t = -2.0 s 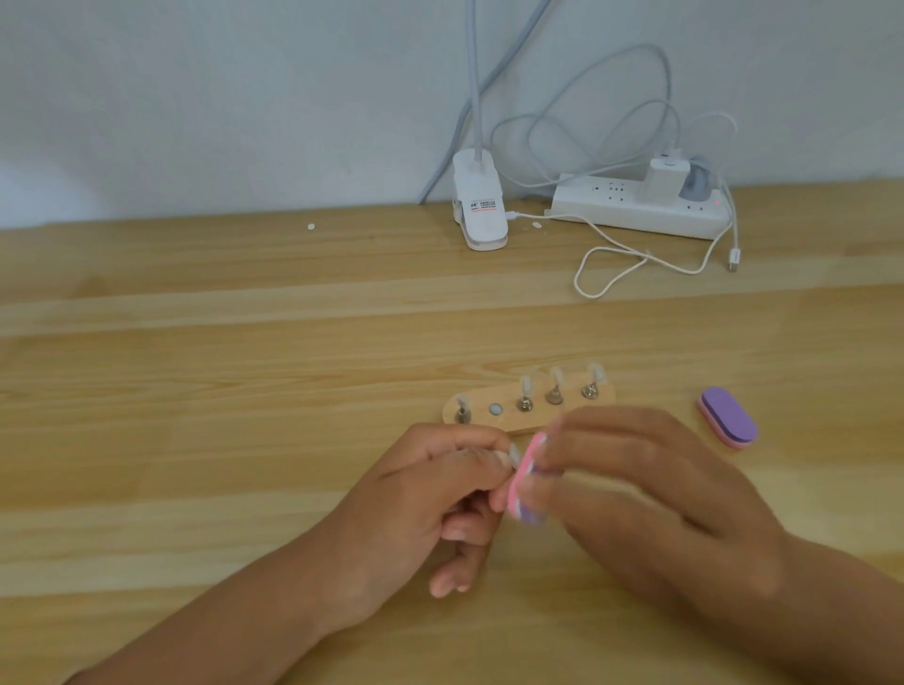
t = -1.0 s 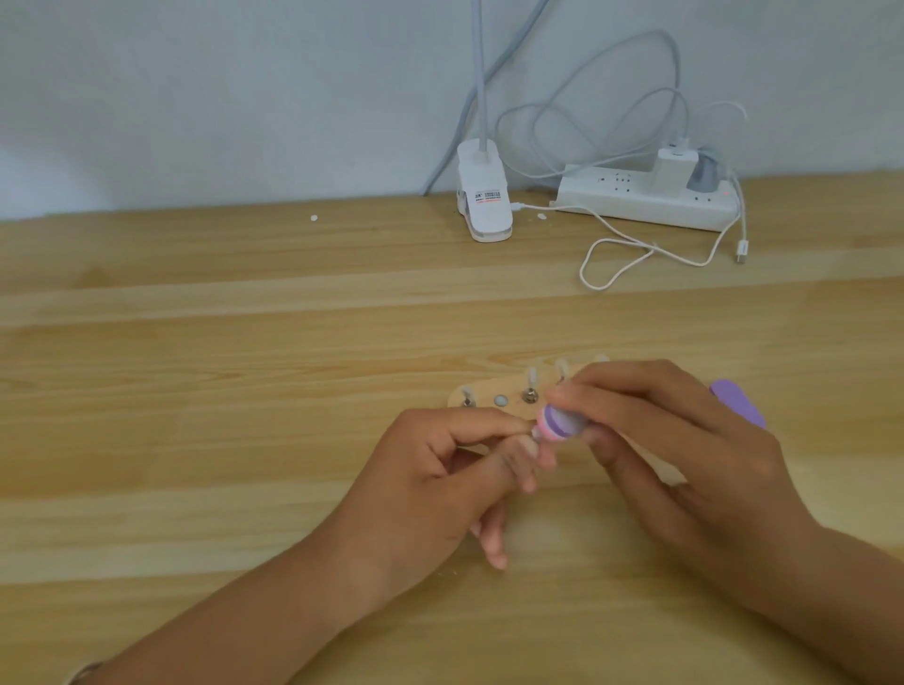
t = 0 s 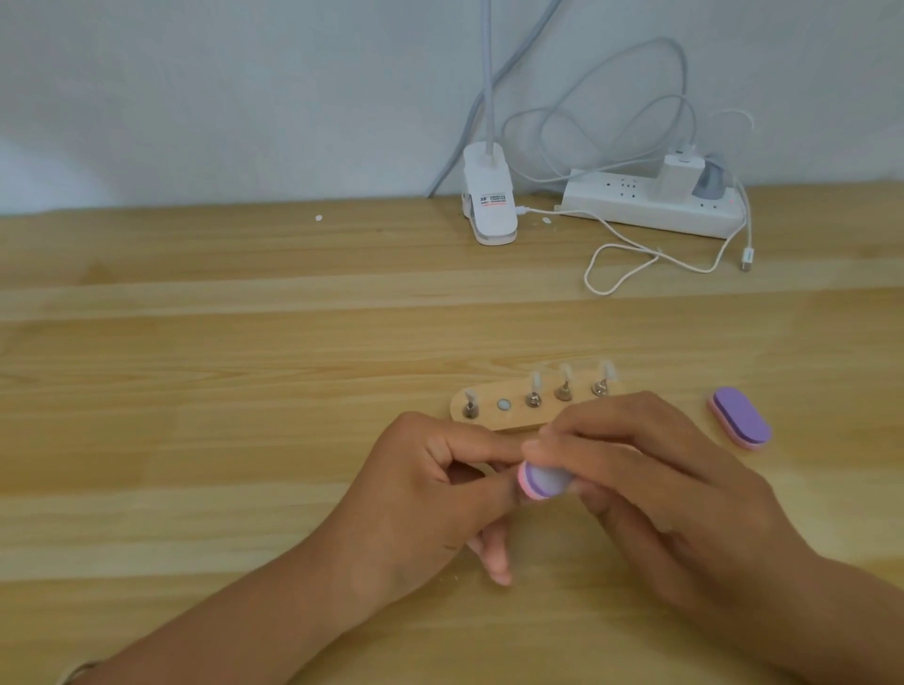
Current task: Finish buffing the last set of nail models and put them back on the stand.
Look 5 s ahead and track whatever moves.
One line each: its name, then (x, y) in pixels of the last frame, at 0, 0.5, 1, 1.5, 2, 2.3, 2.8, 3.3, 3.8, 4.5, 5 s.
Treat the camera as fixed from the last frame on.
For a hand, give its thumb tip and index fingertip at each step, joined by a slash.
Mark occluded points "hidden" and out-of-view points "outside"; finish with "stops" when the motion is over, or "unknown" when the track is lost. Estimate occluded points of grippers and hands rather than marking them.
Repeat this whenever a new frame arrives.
pink and purple nail buffer: (542, 477) (569, 439) (559, 445) (583, 409) (559, 466) (555, 477) (540, 488) (523, 506) (550, 455) (515, 513) (550, 471)
clear nail model on metal peg: (542, 450) (547, 464) (547, 469) (547, 452) hidden hidden hidden hidden (518, 445) stops
left hand: (562, 482)/(573, 475) (553, 486)/(567, 468) (556, 484)/(572, 467) (552, 474)/(572, 477) (541, 455)/(566, 498) (545, 454)/(562, 506) (541, 459)/(528, 524) (534, 453)/(531, 518) (523, 442)/(499, 509) (536, 454)/(514, 526) (524, 447)/(499, 517)
right hand: (581, 451)/(537, 421) (602, 431)/(566, 394) (605, 431)/(557, 404) (610, 415)/(576, 383) (591, 452)/(551, 424) (587, 446)/(549, 419) (580, 459)/(538, 441) (558, 470)/(522, 452) (582, 446)/(550, 417) (556, 482)/(519, 461) (575, 452)/(535, 434)

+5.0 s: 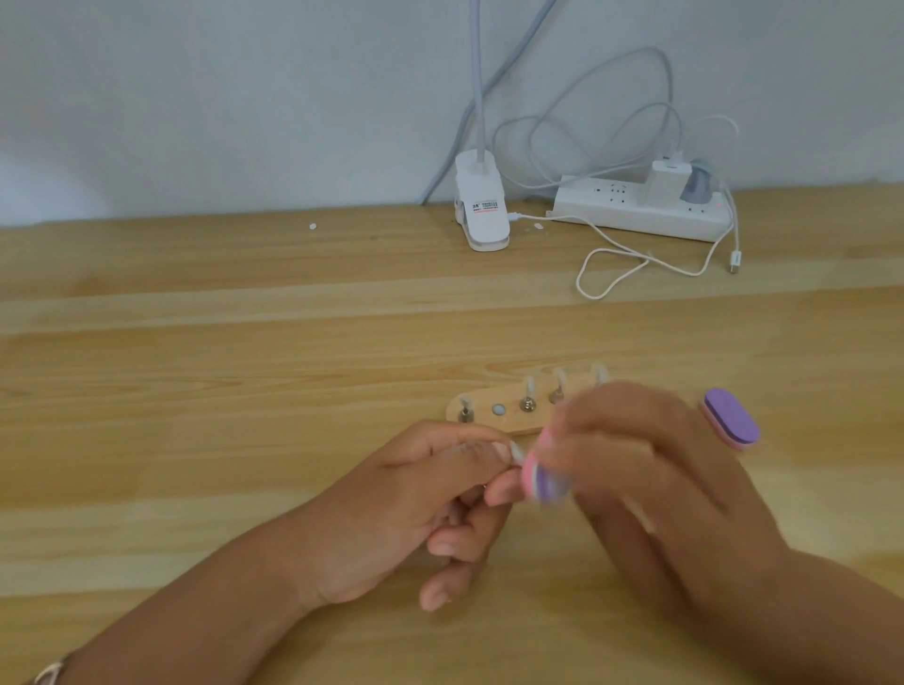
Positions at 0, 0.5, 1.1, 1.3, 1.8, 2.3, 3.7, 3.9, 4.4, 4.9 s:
pink and purple nail buffer: (544, 475) (539, 459) (549, 447) (520, 512) (547, 493) (616, 357) (603, 383) (550, 456) (525, 482) (518, 513)
clear nail model on metal peg: (516, 455) (510, 453) (523, 457) (518, 441) (504, 400) (491, 362) (499, 402) stops
clear nail model on metal peg: (528, 397) (528, 397) (528, 397) (528, 397) (528, 397) (528, 397) (563, 460) hidden hidden hidden
left hand: (519, 451)/(495, 520) (518, 452)/(488, 519) (536, 452)/(517, 516) (532, 465)/(526, 522) (540, 470)/(546, 519) (503, 377)/(507, 360) (559, 461)/(580, 460) (544, 459)/(556, 462) (543, 462)/(558, 455) (544, 466)/(554, 470)
right hand: (568, 455)/(528, 438) (576, 434)/(536, 419) (590, 424)/(538, 412) (568, 467)/(520, 459) (578, 443)/(539, 447) (627, 370)/(616, 331) (622, 397)/(611, 351) (577, 447)/(540, 416) (569, 449)/(527, 432) (568, 463)/(517, 463)

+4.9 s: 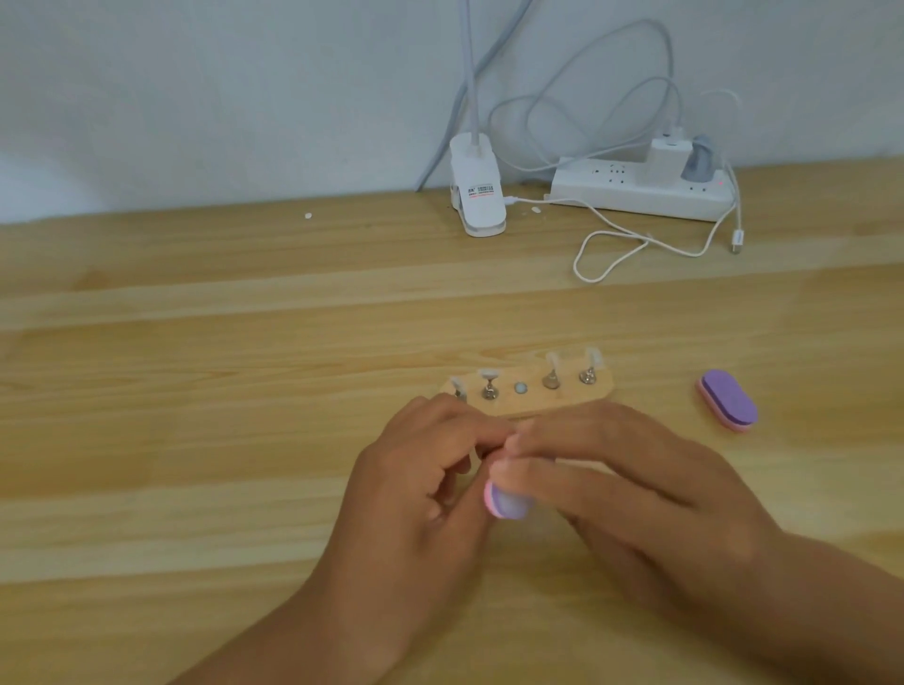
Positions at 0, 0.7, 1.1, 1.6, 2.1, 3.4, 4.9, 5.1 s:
pink and purple nail buffer: (507, 496) (531, 468) (549, 414) (551, 419) (533, 425) (622, 323) (609, 336) (618, 328)
clear nail model on metal peg: hidden hidden (520, 444) (512, 442) (514, 446) (490, 370) hidden hidden
clear nail model on metal peg: (552, 374) (552, 374) (552, 374) (552, 374) (552, 374) (552, 374) hidden (601, 389)
left hand: (533, 449)/(544, 453) (535, 453)/(550, 451) (521, 452)/(544, 454) (509, 448)/(537, 467) (510, 436)/(527, 432) (487, 373)/(511, 381) (571, 378)/(557, 391) (612, 395)/(609, 393)
right hand: (557, 445)/(505, 447) (568, 441)/(520, 418) (584, 407)/(546, 386) (581, 413)/(545, 400) (571, 418)/(528, 392) (623, 337)/(617, 316) (615, 358)/(609, 323) (619, 350)/(616, 314)

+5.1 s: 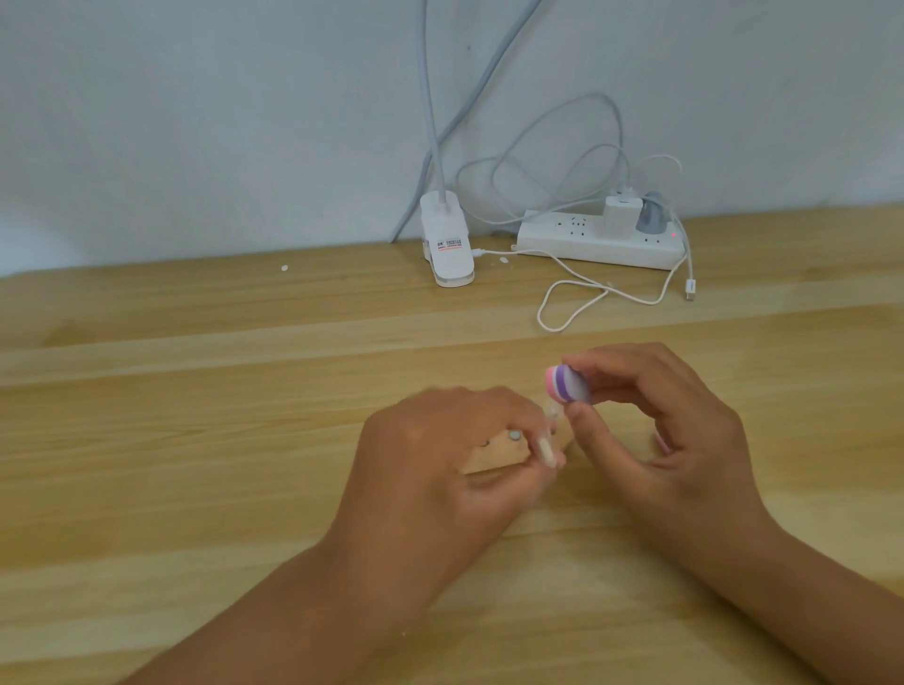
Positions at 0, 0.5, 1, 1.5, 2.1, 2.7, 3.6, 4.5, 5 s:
pink and purple nail buffer: (568, 384) (507, 483) (508, 477) (523, 460) (500, 501) (519, 473) (533, 446) (488, 524) (498, 515)
clear nail model on metal peg: (545, 451) (530, 463) (515, 475) (502, 485) hidden hidden (497, 474) hidden hidden
left hand: (558, 455)/(553, 454) (522, 507)/(539, 495) (519, 498)/(524, 479) (508, 498)/(524, 491) (509, 498)/(527, 485) (501, 494)/(526, 479) (490, 483)/(518, 493) (518, 504)/(525, 492) (494, 482)/(523, 474)
right hand: (571, 405)/(564, 371) (535, 471)/(508, 435) (546, 464)/(504, 437) (558, 448)/(520, 426) (545, 467)/(503, 442) (550, 456)/(517, 431) (560, 443)/(538, 416) (539, 481)/(486, 468) (538, 479)/(499, 458)

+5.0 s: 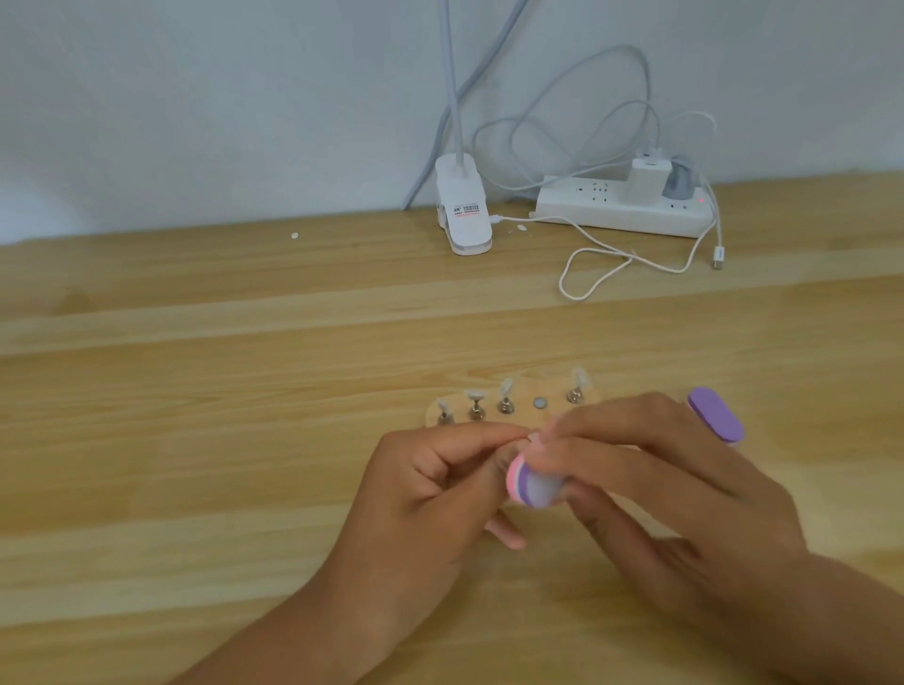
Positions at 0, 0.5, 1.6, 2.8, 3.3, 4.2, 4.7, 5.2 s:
pink and purple nail buffer: (534, 480) (527, 481) (555, 438) (607, 360) (621, 342) (561, 439) (538, 460) (529, 471)
metal nail holder peg: (575, 394) (575, 394) (575, 394) (575, 394) (575, 394) (521, 475) hidden hidden
clear artificial nail tip: (579, 376) (579, 376) (579, 376) (579, 376) (579, 376) (529, 475) hidden hidden
left hand: (529, 447)/(558, 439) (525, 446)/(559, 461) (531, 445)/(551, 512) (574, 404)/(566, 398) (602, 398)/(573, 355) (534, 487)/(546, 473) (533, 479)/(547, 459) (534, 484)/(549, 470)
right hand: (575, 444)/(537, 422) (568, 443)/(521, 432) (585, 430)/(557, 401) (625, 370)/(610, 341) (629, 363)/(620, 329) (584, 440)/(563, 405) (570, 437)/(533, 427) (567, 446)/(523, 437)

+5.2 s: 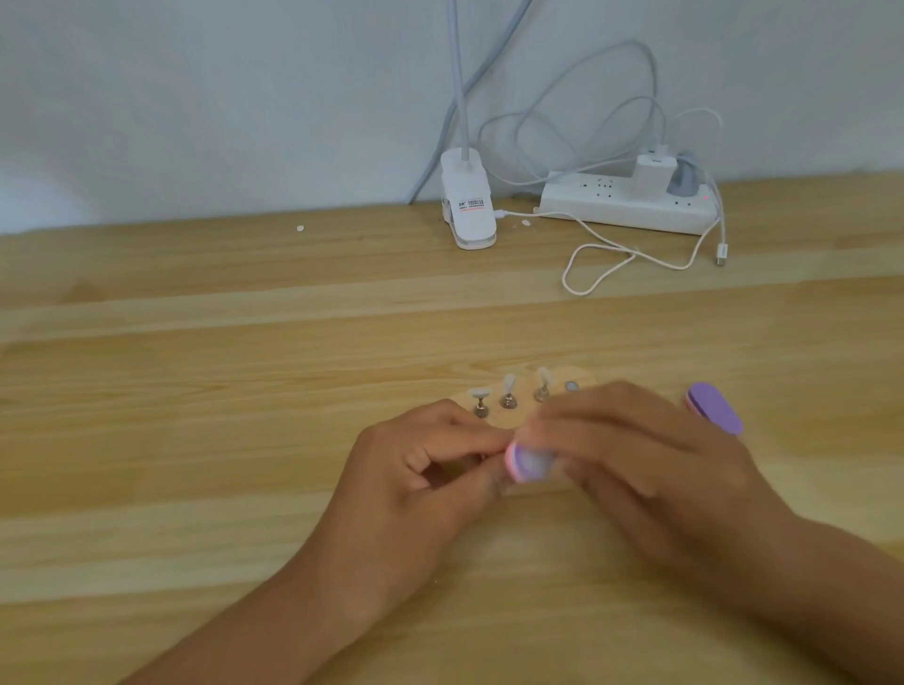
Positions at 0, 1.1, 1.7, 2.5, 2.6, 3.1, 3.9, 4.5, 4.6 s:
pink and purple nail buffer: (530, 460) (543, 439) (534, 467) (547, 428) (590, 375) (621, 436) (633, 441) (614, 463) (613, 465)
metal nail holder peg: hidden hidden (508, 442) (514, 440) (501, 428) (487, 426) (503, 441) (511, 451) (510, 449)
clear artificial nail tip: hidden hidden (512, 435) (556, 439) (561, 439) (568, 436) (577, 433) (526, 461) (524, 455)
left hand: (535, 472)/(549, 458) (531, 472)/(539, 453) (523, 458)/(535, 450) (514, 453)/(532, 447) (508, 438)/(522, 442) (487, 444)/(504, 436) (501, 461)/(518, 449) (515, 468)/(524, 450) (515, 466)/(524, 452)
right hand: (568, 436)/(524, 427) (579, 428)/(538, 405) (571, 441)/(532, 421) (579, 413)/(548, 388) (612, 374)/(592, 347) (563, 452)/(580, 438) (572, 417)/(562, 413) (539, 490)/(525, 474) (536, 482)/(526, 464)

